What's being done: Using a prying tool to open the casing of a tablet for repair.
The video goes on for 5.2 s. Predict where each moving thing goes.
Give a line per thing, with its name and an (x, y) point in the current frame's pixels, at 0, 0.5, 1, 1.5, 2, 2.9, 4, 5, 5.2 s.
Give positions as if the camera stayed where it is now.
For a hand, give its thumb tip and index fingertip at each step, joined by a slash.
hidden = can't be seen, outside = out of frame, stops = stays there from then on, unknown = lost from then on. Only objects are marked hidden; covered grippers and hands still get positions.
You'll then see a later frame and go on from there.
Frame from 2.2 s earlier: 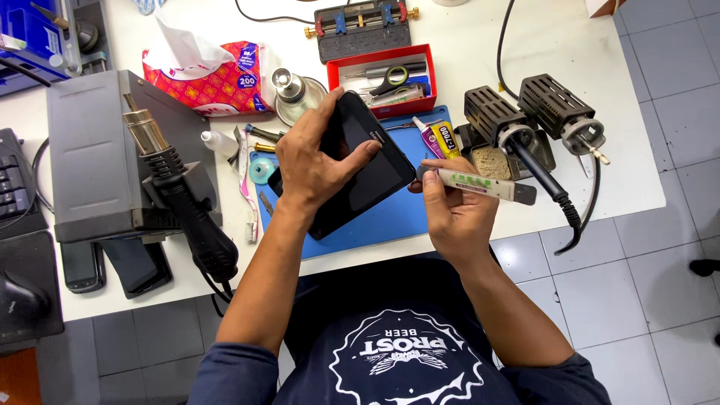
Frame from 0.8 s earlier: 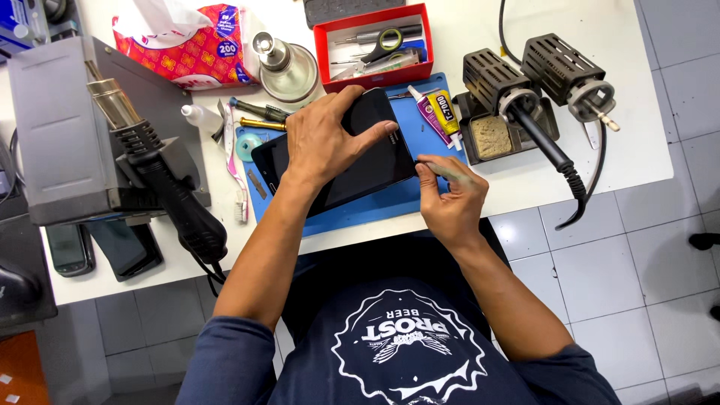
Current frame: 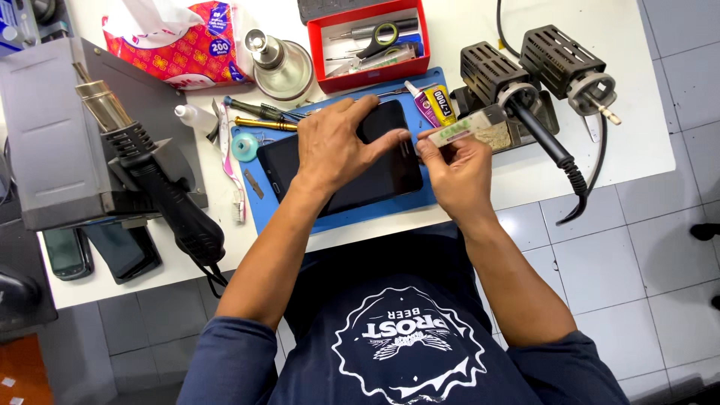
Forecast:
black tablet: (340, 160) (335, 159) (343, 164) (344, 167) (340, 165) (333, 177) (335, 138) (329, 143) (325, 141)
flat metal prying tool with white and green label: (461, 128) (440, 146) (456, 99) (446, 112) (434, 98) (469, 117) (477, 167) (448, 174) (431, 178)
left hand: (404, 134)/(375, 106) (401, 130)/(374, 106) (407, 140)/(380, 113) (406, 135)/(380, 102) (401, 140)/(373, 105) (404, 153)/(378, 126) (383, 140)/(348, 129) (383, 143)/(354, 134) (381, 143)/(354, 134)
right hand: (416, 140)/(416, 138) (412, 135)/(412, 132) (418, 112)/(415, 116) (412, 102)/(409, 100) (405, 102)/(403, 101) (404, 112)/(403, 120) (441, 145)/(433, 139) (415, 139)/(417, 140) (398, 150)/(408, 141)

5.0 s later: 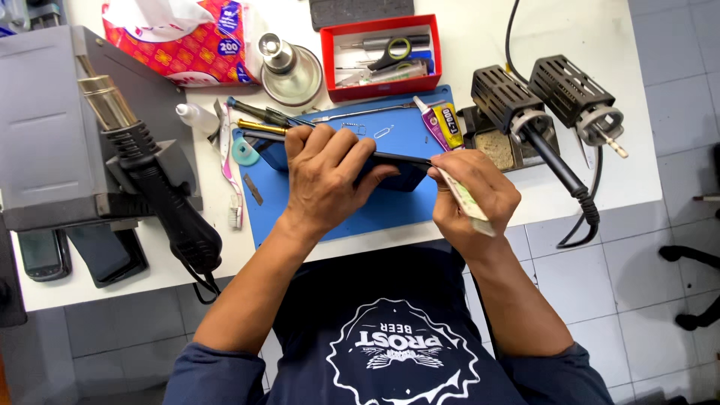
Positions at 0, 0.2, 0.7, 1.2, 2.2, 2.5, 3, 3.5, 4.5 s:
black tablet: (343, 158) (340, 156) (333, 157) (325, 160) (324, 168) (333, 165) (306, 167) (311, 169) (327, 170)
flat metal prying tool with white and green label: (462, 197) (445, 201) (461, 196) (426, 199) (443, 207) (440, 192) (380, 200) (368, 187) (352, 187)
left hand: (398, 162)/(369, 150) (397, 162)/(370, 150) (393, 160)/(368, 149) (389, 158)/(365, 147) (297, 135)/(223, 103) (261, 122)/(268, 142) (256, 124)/(268, 143) (261, 133)/(268, 153) (277, 146)/(303, 158)
right hand: (431, 160)/(433, 161) (414, 170)/(423, 161) (431, 151)/(432, 161) (402, 152)/(403, 157) (406, 171)/(403, 174) (403, 167)/(405, 171) (355, 166)/(353, 165) (349, 162)/(347, 166) (350, 159)/(338, 163)

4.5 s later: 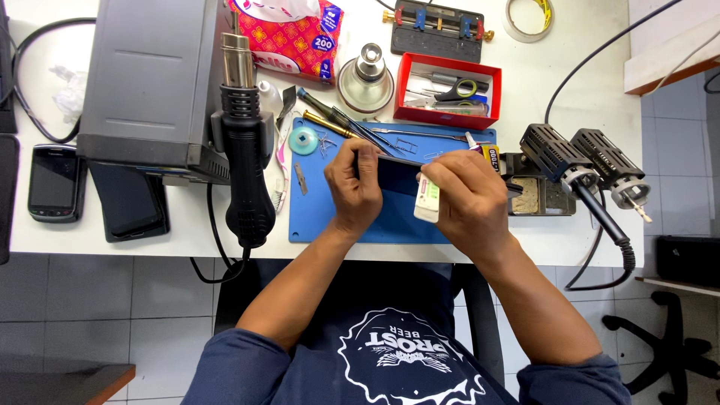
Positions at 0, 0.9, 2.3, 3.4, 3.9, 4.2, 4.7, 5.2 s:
black tablet: (399, 175) (398, 182) (399, 187) (399, 185) (424, 177) (437, 171) (417, 161) (388, 163)
flat metal prying tool with white and green label: (428, 196) (397, 169) (394, 163) (358, 200) (505, 193) (551, 252) (524, 210) (484, 190)
left hand: (361, 144)/(377, 160) (352, 157)/(383, 165) (351, 159)/(381, 171) (347, 159)/(381, 165) (349, 145)/(380, 157) (354, 133)/(381, 145) (333, 119)/(358, 138) (351, 149)/(322, 122)
right hand: (431, 171)/(422, 171) (400, 159)/(391, 170) (388, 169)/(386, 180) (385, 153)/(360, 166) (437, 172)/(429, 176) (507, 217)/(509, 222) (485, 191)/(482, 193) (446, 175)/(444, 179)

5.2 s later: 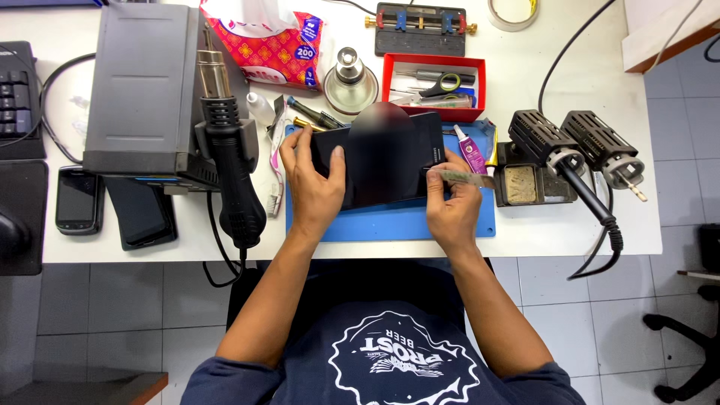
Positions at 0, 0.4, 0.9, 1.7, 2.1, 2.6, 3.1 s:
black tablet: (375, 161) (377, 164) (385, 170) (389, 149) (397, 144) (394, 132) (370, 131)
flat metal prying tool with white and green label: (462, 178) (458, 173) (481, 172) (480, 164) (435, 166) (446, 134) (446, 134)
left hand: (338, 149)/(309, 126) (376, 168)/(324, 125) (412, 220)/(406, 134) (398, 202)/(396, 116) (404, 192)/(403, 112) (386, 201)/(393, 99) (365, 198)/(381, 115)
right hand: (432, 169)/(432, 172) (427, 165)/(430, 169) (446, 168)/(445, 169) (443, 172)/(446, 166) (429, 191)/(440, 161) (423, 171)/(441, 155) (396, 148)/(406, 139)

